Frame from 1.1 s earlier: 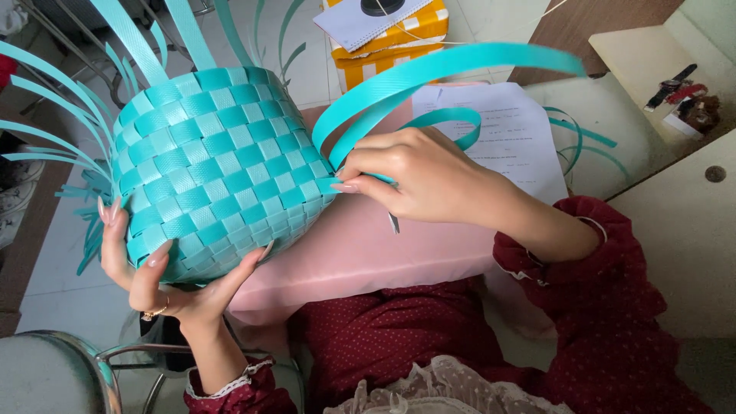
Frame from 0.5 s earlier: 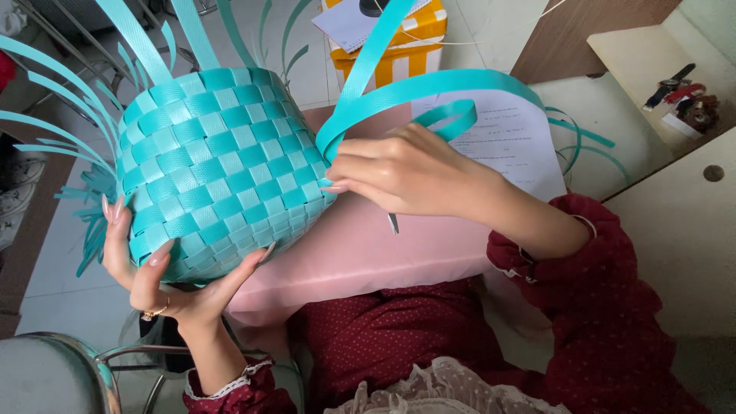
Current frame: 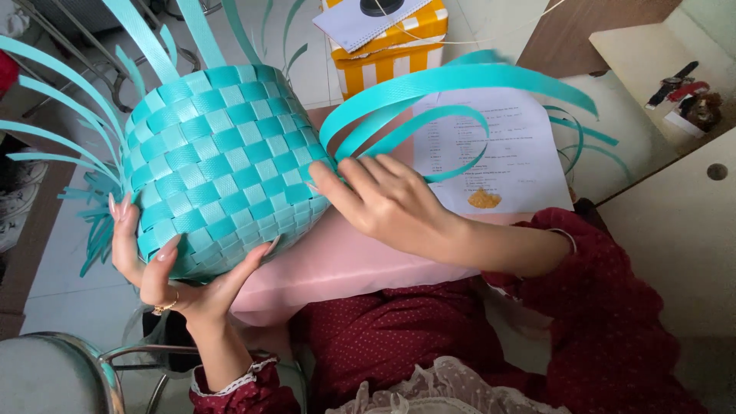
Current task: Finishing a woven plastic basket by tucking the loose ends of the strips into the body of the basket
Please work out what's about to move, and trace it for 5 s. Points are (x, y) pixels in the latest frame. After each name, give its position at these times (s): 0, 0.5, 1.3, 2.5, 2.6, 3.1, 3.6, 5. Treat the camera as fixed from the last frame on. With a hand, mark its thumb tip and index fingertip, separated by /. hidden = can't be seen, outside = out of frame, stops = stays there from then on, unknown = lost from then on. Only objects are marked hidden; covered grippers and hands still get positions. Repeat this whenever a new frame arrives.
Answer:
turquoise woven plastic basket: (224, 169) (232, 170) (245, 161) (245, 154) (240, 170) (231, 149) (266, 155) (239, 152)
left hand: (271, 235)/(175, 248) (273, 238)/(179, 248) (251, 226)/(208, 231) (293, 215)/(211, 210) (291, 216)/(213, 214) (276, 209)/(186, 196) (343, 194)/(302, 150) (301, 200)/(233, 171)
right hand: (336, 177)/(319, 157) (360, 194)/(350, 178) (232, 265)/(241, 279) outside/(198, 53) (232, 176)/(221, 161) (509, 128)/(533, 148) (355, 155)/(382, 152) (329, 132)/(347, 132)

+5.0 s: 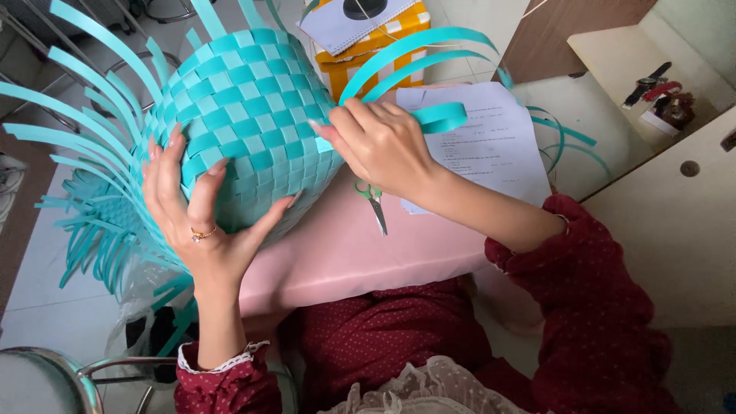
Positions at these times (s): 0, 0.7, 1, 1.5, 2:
left hand: (295, 192)/(231, 161) (299, 195)/(237, 166) (297, 196)/(232, 169) (297, 202)/(237, 176) (293, 206)/(231, 185)
right hand: (323, 126)/(340, 126) (340, 142)/(321, 108) (335, 138)/(321, 117) (340, 141)/(322, 111) (331, 147)/(313, 123)

